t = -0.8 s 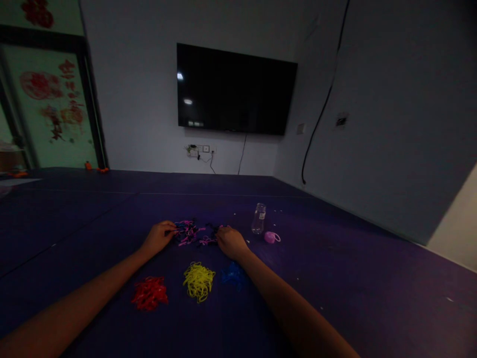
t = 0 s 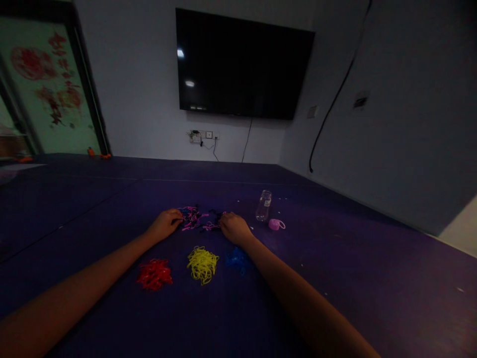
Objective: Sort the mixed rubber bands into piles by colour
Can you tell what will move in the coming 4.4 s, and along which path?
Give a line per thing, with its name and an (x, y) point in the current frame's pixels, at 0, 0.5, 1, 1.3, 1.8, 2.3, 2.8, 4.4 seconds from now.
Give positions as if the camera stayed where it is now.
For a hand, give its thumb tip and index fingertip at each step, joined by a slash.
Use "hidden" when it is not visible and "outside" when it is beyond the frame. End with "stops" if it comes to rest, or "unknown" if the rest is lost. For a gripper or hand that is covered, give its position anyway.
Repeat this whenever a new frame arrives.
left hand: (181, 220)/(185, 223) (179, 216)/(183, 218) (177, 214)/(182, 216) (178, 215)/(183, 218) (182, 218)/(187, 219) (179, 212)/(181, 215) (182, 213)/(185, 215) (175, 209)/(178, 214)

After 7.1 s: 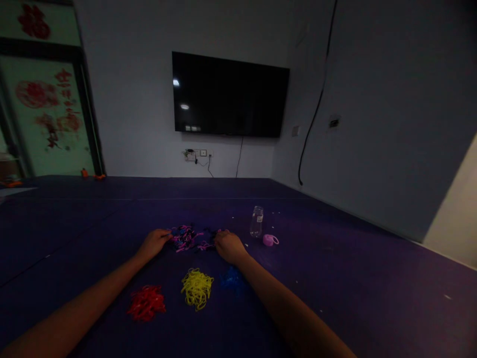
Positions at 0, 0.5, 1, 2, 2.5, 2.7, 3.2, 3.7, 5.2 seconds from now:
blue rubber band: hidden hidden hidden hidden (169, 235) (168, 232) (212, 256) (231, 274) hidden
right hand: (217, 243)/(215, 245) (217, 243)/(215, 245) (217, 243)/(216, 245) (217, 243)/(215, 244) (217, 243)/(215, 244) (217, 243)/(215, 245) (218, 239)/(214, 238) (222, 232)/(217, 229) (220, 243)/(212, 240)

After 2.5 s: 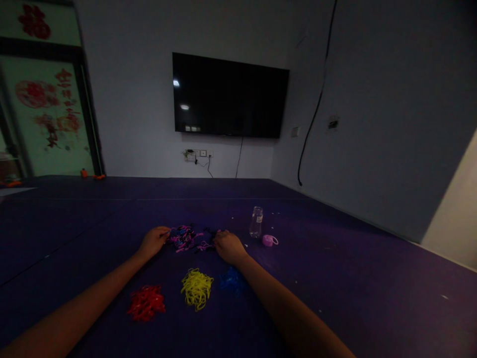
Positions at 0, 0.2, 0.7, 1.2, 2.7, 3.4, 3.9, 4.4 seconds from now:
blue rubber band: (168, 236) (167, 232) (212, 257) (231, 275) hidden hidden hidden hidden
left hand: (170, 233)/(173, 239) (170, 230)/(174, 234) (212, 257)/(219, 262) (231, 280)/(232, 277) (178, 240)/(183, 238) stops
right hand: (216, 243)/(215, 244) (216, 243)/(214, 245) (217, 239)/(213, 238) (222, 232)/(216, 229) (219, 243)/(211, 240) (221, 243)/(213, 239) (222, 244)/(214, 241) (220, 244)/(214, 243)

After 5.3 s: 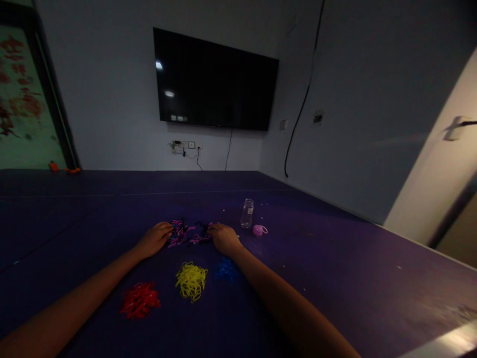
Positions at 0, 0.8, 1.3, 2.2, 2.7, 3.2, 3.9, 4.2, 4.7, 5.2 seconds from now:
left hand: (170, 233)/(176, 232) (166, 232)/(168, 231) (164, 231)/(164, 230) (162, 229)/(160, 217) (168, 226)/(173, 227) (167, 229)/(173, 231) (166, 229)/(171, 233) (166, 230)/(172, 233) (162, 227)/(169, 229) (161, 226)/(168, 228)

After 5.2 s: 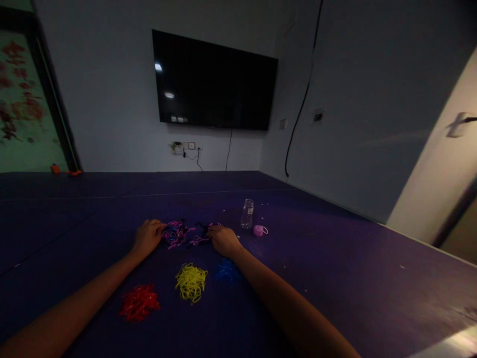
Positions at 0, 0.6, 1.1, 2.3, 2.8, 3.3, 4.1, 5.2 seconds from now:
left hand: (161, 228)/(168, 229) (170, 231)/(175, 235) (171, 232)/(178, 234) (169, 232)/(175, 233) (166, 230)/(168, 231) (166, 231)/(171, 230) (169, 234)/(173, 235) (163, 227)/(166, 225)

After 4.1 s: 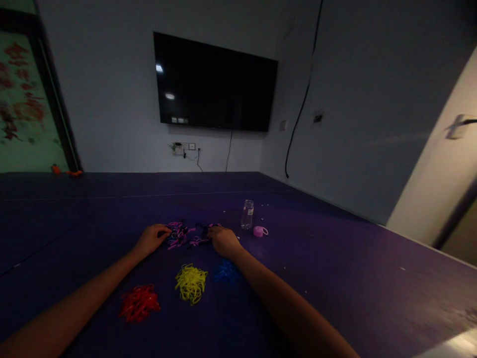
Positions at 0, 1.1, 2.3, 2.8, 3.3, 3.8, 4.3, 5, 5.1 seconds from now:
left hand: (169, 234)/(173, 235) (163, 227)/(166, 226) (158, 228)/(163, 224) (156, 227)/(160, 224) (159, 226)/(161, 226) (160, 232)/(161, 235) (157, 232)/(160, 234) stops

